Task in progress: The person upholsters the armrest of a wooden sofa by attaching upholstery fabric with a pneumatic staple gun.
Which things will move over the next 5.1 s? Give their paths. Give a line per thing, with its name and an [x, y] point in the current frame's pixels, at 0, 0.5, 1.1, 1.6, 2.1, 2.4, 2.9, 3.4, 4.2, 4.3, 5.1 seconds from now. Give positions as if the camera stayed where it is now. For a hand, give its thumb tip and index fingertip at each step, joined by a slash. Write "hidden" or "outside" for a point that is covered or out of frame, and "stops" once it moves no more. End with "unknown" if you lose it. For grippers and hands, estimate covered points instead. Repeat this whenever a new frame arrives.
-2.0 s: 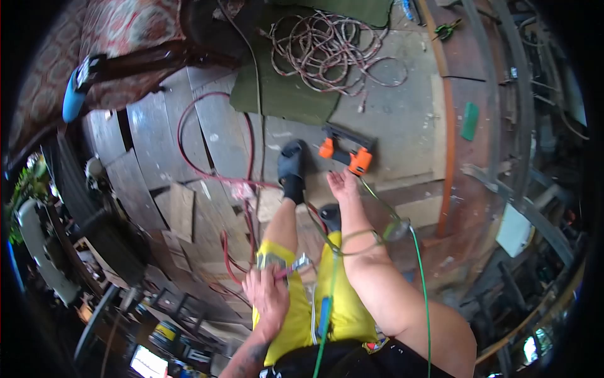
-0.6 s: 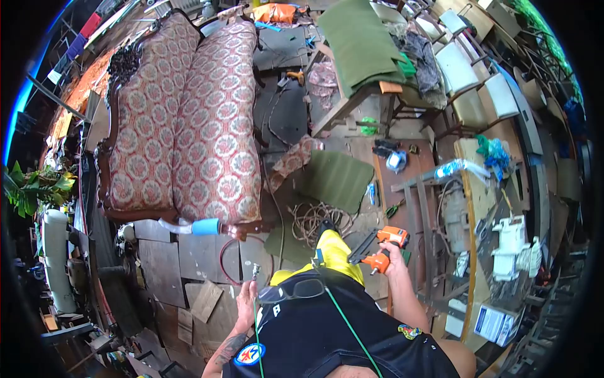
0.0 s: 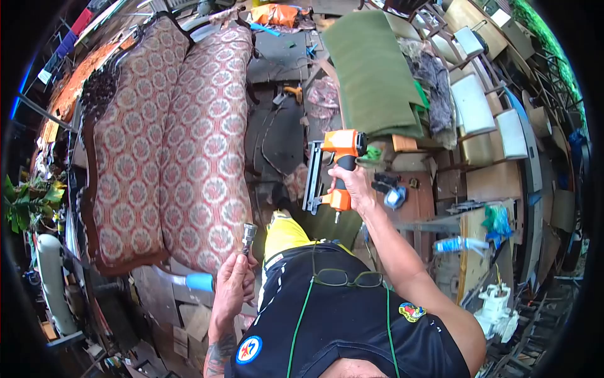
orange and black pneumatic staple gun: [336, 170] [319, 67] outside outside outside outside outside outside stops
red air hose with metal coupler: [246, 248] [196, 52] outside outside outside outside outside outside stops
left hand: [241, 256]/[252, 263] [188, 54]/[199, 62] outside outside outside outside outside outside outside outside outside
right hand: [334, 171]/[336, 170] [317, 77]/[321, 77] [309, 7]/[311, 7] outside outside outside outside outside outside outside outside

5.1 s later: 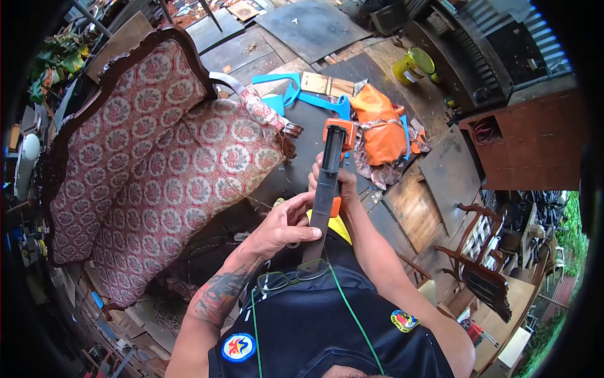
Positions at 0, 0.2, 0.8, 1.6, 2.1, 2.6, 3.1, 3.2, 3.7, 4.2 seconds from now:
orange and black pneumatic staple gun: [331, 170] [350, 179] [322, 168] [321, 171] [362, 138] [380, 161] [388, 159] [385, 159] [373, 154] [364, 147]
red air hose with metal coupler: [279, 204] [277, 203] [279, 194] [290, 210] [286, 190] [293, 184] [297, 190] [300, 191] [293, 188] [311, 195]
left hand: [321, 236]/[328, 197] [326, 240]/[331, 195] [319, 212]/[321, 197] [298, 174]/[319, 192] [265, 162]/[287, 187] [297, 174]/[298, 189] [304, 193]/[293, 180] [306, 195]/[297, 180] [296, 197]/[297, 182] [314, 202]/[314, 191]
right hand: [332, 170]/[319, 167] [330, 171]/[324, 165] [318, 173]/[312, 158] [325, 180]/[322, 179] [353, 143]/[354, 144] [375, 163]/[377, 163] [388, 163]/[388, 164] [386, 159]/[387, 161] [377, 152]/[375, 160] [365, 144]/[363, 146]

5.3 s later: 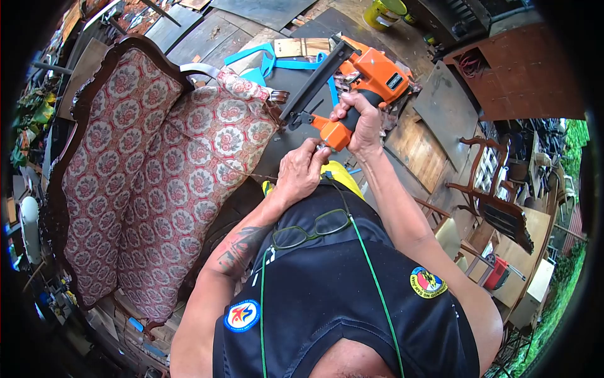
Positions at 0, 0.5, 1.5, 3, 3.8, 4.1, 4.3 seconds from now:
orange and black pneumatic staple gun: [351, 91] [350, 88] [318, 91] [336, 93] [366, 110] [349, 114] [340, 107]
red air hose with metal coupler: [320, 146] [308, 144] [321, 164] [338, 135] [325, 163] [317, 161] [310, 137]
left hand: [326, 149]/[323, 147] [315, 148]/[305, 136] [317, 148]/[317, 151] [346, 146]/[328, 138] [312, 192]/[296, 187] [313, 195]/[299, 186] [307, 186]/[293, 177]
right hand: [347, 95]/[351, 102] [351, 87]/[353, 93] [313, 76]/[321, 80] [332, 76]/[333, 83] [365, 100]/[365, 105] [350, 106]/[351, 110] [343, 101]/[342, 106]

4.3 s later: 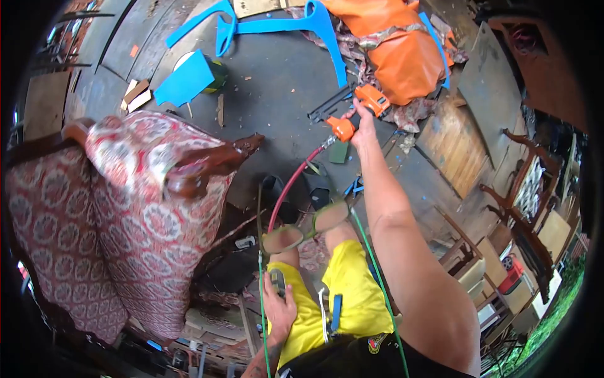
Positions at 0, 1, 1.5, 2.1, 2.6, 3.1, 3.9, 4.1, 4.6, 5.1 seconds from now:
orange and black pneumatic staple gun: [351, 109] [336, 94] [336, 94] [336, 94] [336, 94] [336, 94] [336, 94] [336, 94] [336, 94] hidden
red air hose with metal coupler: [296, 174] [273, 228] stops
left hand: [290, 287]/[267, 274] [264, 274]/[243, 260] [248, 335]/[232, 327] outside outside outside [276, 375]/outside [272, 375]/outside outside outside
right hand: [356, 99]/[355, 109] [356, 158]/[353, 161] [374, 223]/[379, 219] [177, 336]/[176, 323] [191, 343]/[188, 335] [213, 301]/[214, 294] [266, 243]/[268, 235] [264, 256]/[267, 250] [258, 273]/[260, 267] [211, 334]/[214, 329]

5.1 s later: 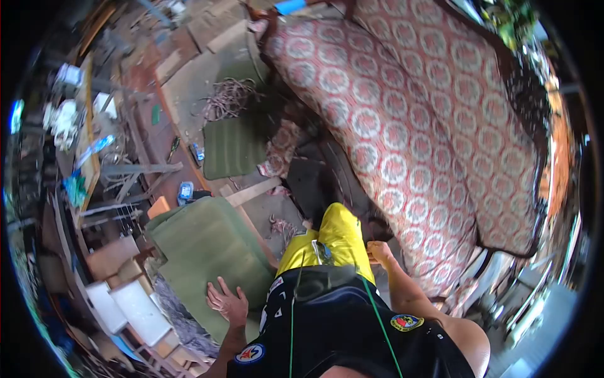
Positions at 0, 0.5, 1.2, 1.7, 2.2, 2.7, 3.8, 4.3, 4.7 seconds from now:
left hand: [237, 290]/[218, 278] [233, 285]/[214, 276] [172, 123]/[173, 133] unknown
right hand: [367, 245]/[365, 245] [382, 224]/[383, 223] [208, 5]/[210, 9] unknown

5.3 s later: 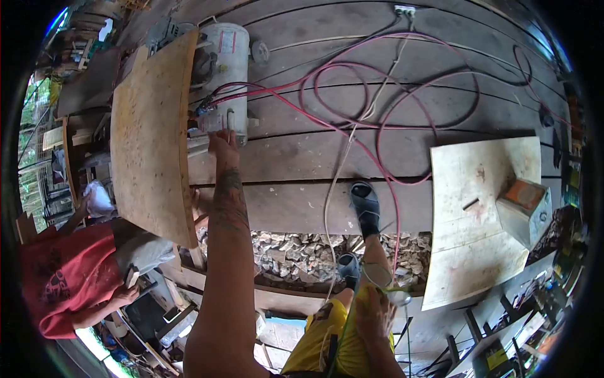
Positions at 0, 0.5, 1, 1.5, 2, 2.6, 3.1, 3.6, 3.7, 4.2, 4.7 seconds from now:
left hand: [209, 130]/[219, 132] [183, 117]/[203, 109] [191, 111]/[198, 102] [197, 116]/[201, 110] [359, 304]/[352, 288] outside outside outside outside outside outside
right hand: [359, 303]/[372, 287] [366, 285]/[376, 269] [364, 280]/[376, 260] [372, 266]/[380, 247] [364, 278]/[368, 263] [270, 348]/[277, 341] [258, 366]/[260, 362] outside outside outside outside

